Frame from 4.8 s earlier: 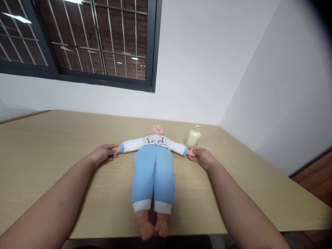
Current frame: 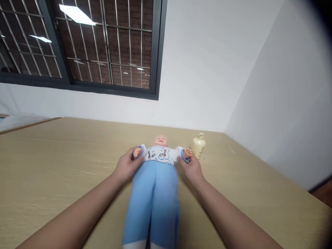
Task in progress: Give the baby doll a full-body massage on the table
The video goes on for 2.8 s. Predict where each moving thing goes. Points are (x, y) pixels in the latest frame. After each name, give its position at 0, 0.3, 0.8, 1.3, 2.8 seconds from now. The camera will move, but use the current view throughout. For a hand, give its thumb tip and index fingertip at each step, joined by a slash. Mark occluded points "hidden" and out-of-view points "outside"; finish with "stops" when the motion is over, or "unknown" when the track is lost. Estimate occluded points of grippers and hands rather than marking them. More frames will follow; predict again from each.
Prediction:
left hand: (143, 155)/(142, 148) (152, 169)/(151, 150) (136, 151)/(135, 150) (147, 161)/(144, 147) (148, 161)/(147, 148)
right hand: (177, 158)/(181, 149) (165, 173)/(166, 155) (185, 153)/(188, 148) (175, 161)/(178, 149) (169, 169)/(172, 151)

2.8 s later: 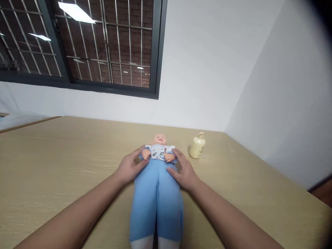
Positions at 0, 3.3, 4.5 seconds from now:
baby doll in blue and white pajamas: (158, 176) (160, 173) (166, 168)
left hand: (149, 160)/(147, 147) (129, 148)/(124, 145) unknown
right hand: (169, 168)/(173, 150) (190, 151)/(191, 150) (180, 160)/(184, 144)

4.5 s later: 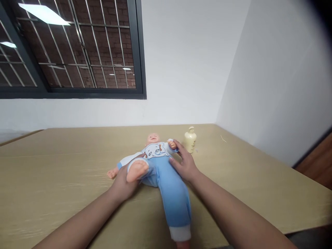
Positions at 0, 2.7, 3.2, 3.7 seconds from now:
right hand: (171, 158)/(174, 142) (164, 166)/(166, 146) (174, 153)/(180, 142) unknown

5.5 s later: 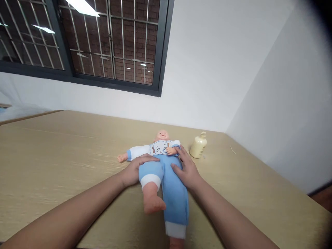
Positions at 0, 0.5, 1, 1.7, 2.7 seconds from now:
left hand: (154, 171)/(160, 162) (152, 184)/(162, 160) (156, 169)/(159, 160) (153, 177)/(160, 158) (154, 176)/(162, 164)
right hand: (174, 164)/(176, 147) (194, 152)/(192, 152) (170, 165)/(170, 152) (196, 149)/(193, 148) (183, 158)/(183, 155)

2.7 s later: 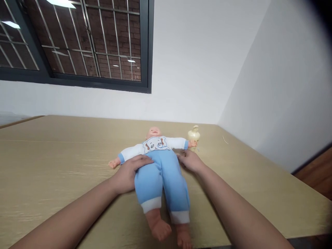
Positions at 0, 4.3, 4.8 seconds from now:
baby doll in blue and white pajamas: (159, 165) (143, 169) (144, 168)
left hand: (148, 176)/(156, 163) (139, 155)/(130, 137) (141, 156)/(136, 138)
right hand: (177, 154)/(178, 150) (140, 218)/(128, 195) (156, 177)/(145, 164)

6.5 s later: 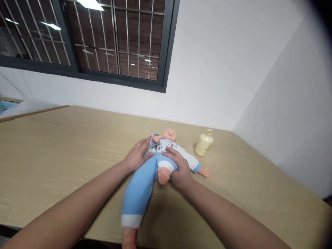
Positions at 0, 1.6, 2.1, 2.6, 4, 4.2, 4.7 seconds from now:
right hand: (163, 167)/(162, 154) (167, 173)/(163, 156) (151, 217)/(133, 205) (176, 170)/(166, 153) (169, 168)/(163, 160) (168, 171)/(162, 162) (163, 182)/(152, 175)

